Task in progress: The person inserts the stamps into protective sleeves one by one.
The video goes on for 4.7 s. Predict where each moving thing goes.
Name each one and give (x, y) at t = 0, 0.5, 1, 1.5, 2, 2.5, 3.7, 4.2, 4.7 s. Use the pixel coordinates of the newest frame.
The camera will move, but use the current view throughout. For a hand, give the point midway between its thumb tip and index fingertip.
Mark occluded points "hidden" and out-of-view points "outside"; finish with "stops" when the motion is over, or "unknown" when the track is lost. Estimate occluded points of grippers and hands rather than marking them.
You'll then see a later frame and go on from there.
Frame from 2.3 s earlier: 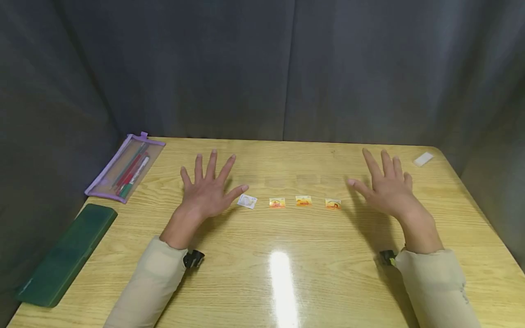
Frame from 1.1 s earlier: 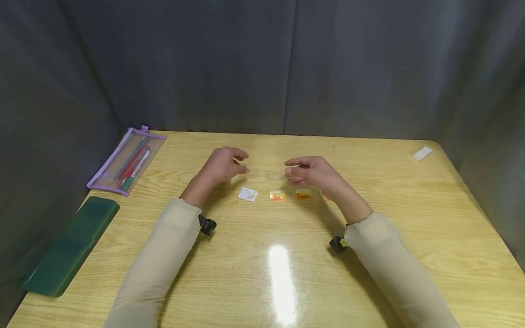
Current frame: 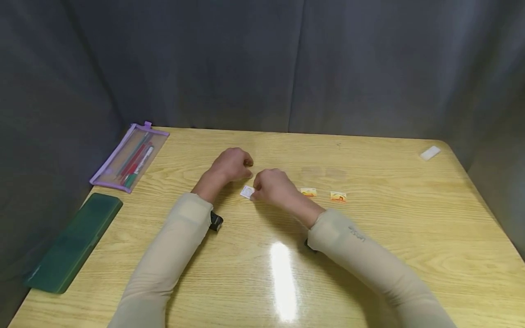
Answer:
white stamp: (248, 192) (250, 190) (268, 175) (297, 159) (307, 156) (309, 154) (305, 153) (305, 152) (301, 157)
clear plastic sleeve: hidden (251, 171) (252, 170) (272, 157) (277, 159) (286, 157) (284, 153) stops
left hand: (253, 168) (250, 172) (256, 163) (272, 162) (282, 160) (286, 159) (284, 154) stops
right hand: (256, 196) (258, 191) (273, 176) (300, 160) (311, 157) (312, 155) (308, 156) (307, 155) (303, 159)

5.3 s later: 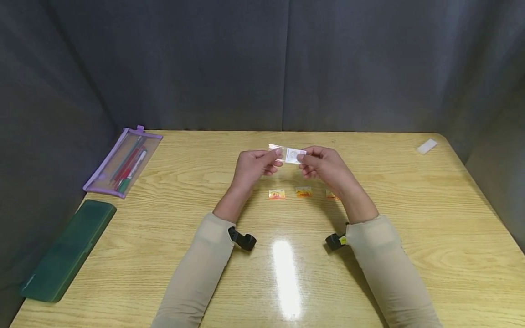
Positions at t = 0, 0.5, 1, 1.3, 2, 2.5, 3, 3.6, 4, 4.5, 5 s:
white stamp: (295, 156) (295, 158) (292, 156) (291, 156) (290, 156) (289, 156) (286, 156) stops

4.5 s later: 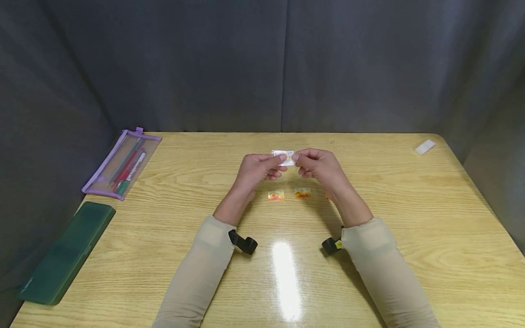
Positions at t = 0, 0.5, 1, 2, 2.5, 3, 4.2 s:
white stamp: (284, 158) (283, 158) (281, 158) (281, 162) (265, 166) (250, 168) (243, 172)
clear plastic sleeve: (282, 158) (283, 158) (280, 158) (280, 162) (265, 166) (250, 168) (243, 172)
left hand: (285, 158) (284, 159) (282, 158) (272, 160) (257, 163) (243, 165) (241, 155)
right hand: (293, 158) (292, 157) (294, 156) (290, 161) (274, 166) (260, 166) (288, 155)

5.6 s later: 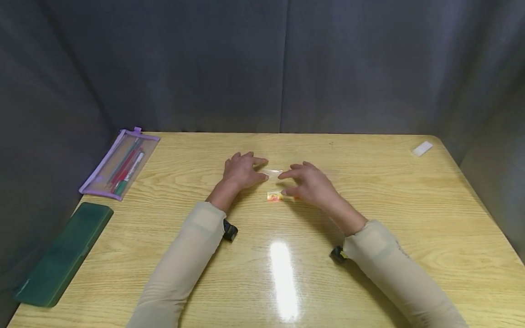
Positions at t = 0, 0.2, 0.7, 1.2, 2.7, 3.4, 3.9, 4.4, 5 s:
orange and yellow stamp: (275, 196) (275, 196) (274, 197) (275, 198) (302, 161) (306, 157) stops
clear plastic sleeve: (275, 175) (275, 175) (274, 176) (274, 175) (281, 160) stops
left hand: (268, 168) (268, 170) (269, 174) (267, 175) (277, 160) stops
right hand: (281, 183) (279, 187) (277, 195) (278, 198) (302, 161) stops

